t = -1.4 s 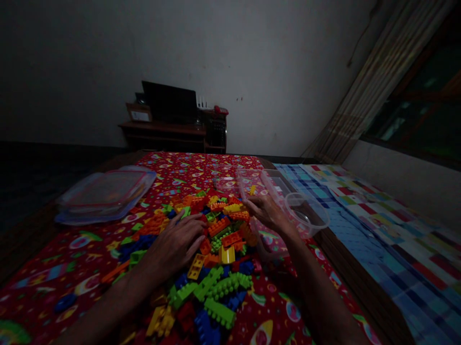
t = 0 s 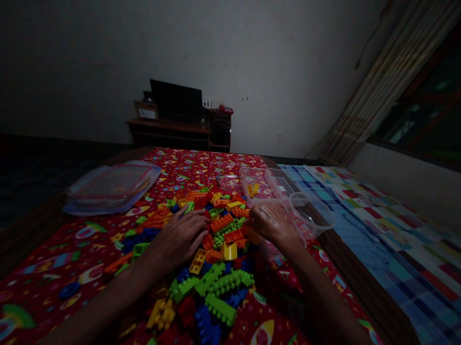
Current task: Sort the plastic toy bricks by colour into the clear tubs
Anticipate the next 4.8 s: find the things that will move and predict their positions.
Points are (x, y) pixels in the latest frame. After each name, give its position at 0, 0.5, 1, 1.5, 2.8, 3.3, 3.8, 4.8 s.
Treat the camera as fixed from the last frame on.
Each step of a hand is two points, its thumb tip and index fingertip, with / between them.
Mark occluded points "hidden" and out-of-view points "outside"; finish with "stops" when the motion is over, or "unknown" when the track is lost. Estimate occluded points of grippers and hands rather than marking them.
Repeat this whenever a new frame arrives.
long yellow brick: (251, 233) (237, 227) (220, 245) (215, 221) (271, 191) (266, 190) stops
small yellow brick: hidden hidden hidden hidden (207, 232) (209, 231) (246, 202) hidden
left hand: (206, 234)/(210, 232) (207, 230)/(209, 229) (211, 230)/(218, 224) (217, 232)/(208, 215) (215, 235)/(214, 216) (212, 235)/(208, 211) (210, 233)/(217, 231) (209, 231)/(218, 232)
right hand: (250, 219)/(252, 221) (236, 211)/(246, 223) (217, 225)/(221, 233) (223, 214)/(219, 211) (268, 193)/(263, 193) (213, 240)/(208, 229) (247, 204)/(248, 206) (244, 203)/(240, 203)

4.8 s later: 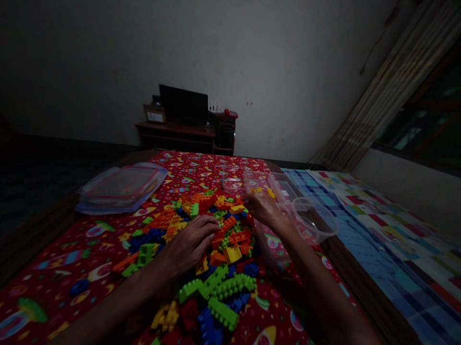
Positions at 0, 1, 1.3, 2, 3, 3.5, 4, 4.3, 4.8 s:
yellow rectangular brick: (237, 209) (263, 191) (269, 192) hidden hidden hidden hidden hidden hidden
small yellow brick: hidden hidden hidden hidden (220, 212) (261, 190) (258, 194) hidden hidden
square yellow brick: (233, 254) (233, 254) (233, 254) (233, 254) (233, 254) (233, 254) (237, 240) (229, 230) (232, 212)
left hand: (214, 233)/(222, 234) (212, 233)/(221, 233) (212, 233)/(221, 232) (213, 235)/(222, 235) (224, 214)/(221, 190) (229, 228)/(232, 231) (234, 244)/(232, 248) (225, 218)/(223, 227) (222, 211)/(224, 208)
right hand: (248, 206)/(244, 207) (267, 193)/(266, 195) (268, 193)/(267, 190) (234, 225)/(223, 215) (229, 219)/(217, 205) (263, 195)/(262, 193) (256, 196)/(252, 193) (242, 209)/(236, 207) (238, 212)/(239, 216)

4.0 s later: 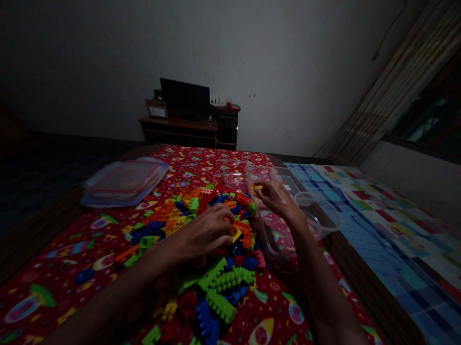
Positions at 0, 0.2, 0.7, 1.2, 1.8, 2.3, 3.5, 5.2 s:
square yellow brick: (236, 234) (227, 224) (231, 206) hidden hidden hidden hidden hidden
green studded brick: hidden hidden (211, 223) (211, 223) (211, 224) (222, 210) hidden hidden
small green brick: hidden hidden hidden hidden hidden hidden (199, 201) (291, 189)
left hand: (232, 238)/(230, 242) (223, 212)/(222, 221) (220, 205)/(223, 202) (212, 202)/(218, 199) (204, 230)/(209, 224) (211, 211)/(216, 198) (204, 204)/(205, 195) (192, 223)/(198, 212)
right hand: (255, 190)/(252, 187) (241, 203)/(235, 201) (237, 206)/(238, 210) unknown

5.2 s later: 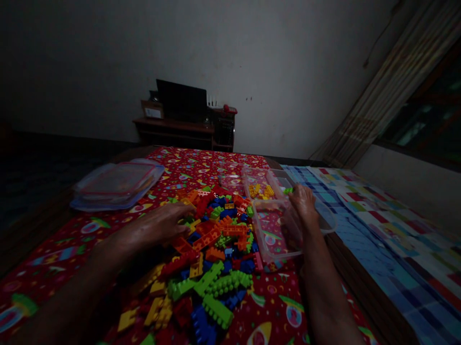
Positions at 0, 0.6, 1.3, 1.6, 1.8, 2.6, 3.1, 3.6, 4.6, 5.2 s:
small green brick: hidden (192, 210) (214, 214) (271, 195) (291, 189) hidden hidden hidden hidden hidden
small green brick: hidden hidden hidden hidden hidden hidden (211, 216) (219, 212) (280, 187) hidden
left hand: (189, 226)/(194, 214) (193, 215)/(200, 204) (213, 219)/(217, 208) (209, 218)/(213, 211) (208, 219)/(213, 213) (207, 222)/(213, 213) (206, 222)/(213, 215) (211, 218)/(215, 213) (217, 217)/(217, 203) (220, 213)/(220, 209)
right hand: (295, 193)/(293, 193) (284, 186)/(283, 186) (223, 221)/(215, 213) (273, 187)/(267, 181) (293, 186)/(290, 182) (266, 190)/(260, 184) (220, 221)/(214, 214) (225, 214)/(214, 203) (271, 187)/(266, 180) (244, 196)/(243, 195)

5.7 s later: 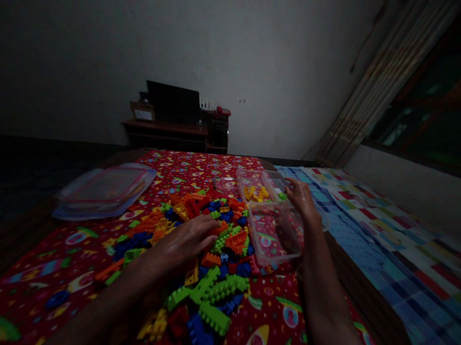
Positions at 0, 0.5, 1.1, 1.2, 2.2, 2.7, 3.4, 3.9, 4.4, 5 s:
long green studded brick: (220, 228) (220, 228) (220, 228) (220, 228) (236, 198) (287, 189) hidden hidden hidden hidden
long green studded brick: (222, 240) (222, 240) (222, 240) (222, 240) (222, 240) (223, 231) (224, 220) (221, 215) (285, 184) hidden
left hand: (213, 240)/(218, 231) (214, 239)/(221, 232) (211, 239)/(218, 230) (211, 238)/(218, 229) (203, 216)/(208, 207) (220, 249)/(227, 239) (220, 223)/(223, 206) (216, 211)/(214, 202) (205, 212)/(210, 211) (216, 212)/(223, 204)
right hand: (287, 188)/(284, 180) (265, 193)/(267, 192) (266, 182)/(268, 181) (263, 184)/(264, 186) (240, 197)/(237, 195) (287, 192)/(285, 186) (284, 185)/(281, 183) (225, 216)/(223, 215) (288, 187)/(285, 186) (287, 185)/(282, 184)

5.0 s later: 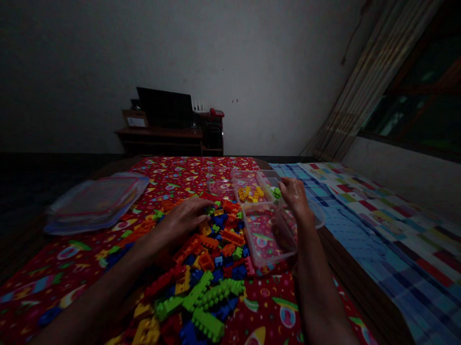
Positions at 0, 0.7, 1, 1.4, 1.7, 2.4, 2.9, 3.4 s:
long narrow green brick: hidden (222, 198) (238, 191) (284, 181) (279, 182) hidden hidden hidden
small red brick: hidden hidden hidden hidden hidden (206, 212) (225, 175) hidden
left hand: (209, 216)/(216, 207) (202, 214)/(201, 198) (196, 215)/(199, 209) (191, 224)/(190, 207) (195, 223)/(193, 214) (201, 216)/(203, 206) (182, 242)/(192, 238) (178, 244)/(191, 236)
right hand: (280, 183)/(275, 183) (224, 206)/(228, 211) (240, 195)/(245, 203) (285, 186)/(285, 186) (277, 184)/(276, 181) (208, 222)/(201, 207) (229, 180)/(226, 178) (224, 186)/(221, 191)

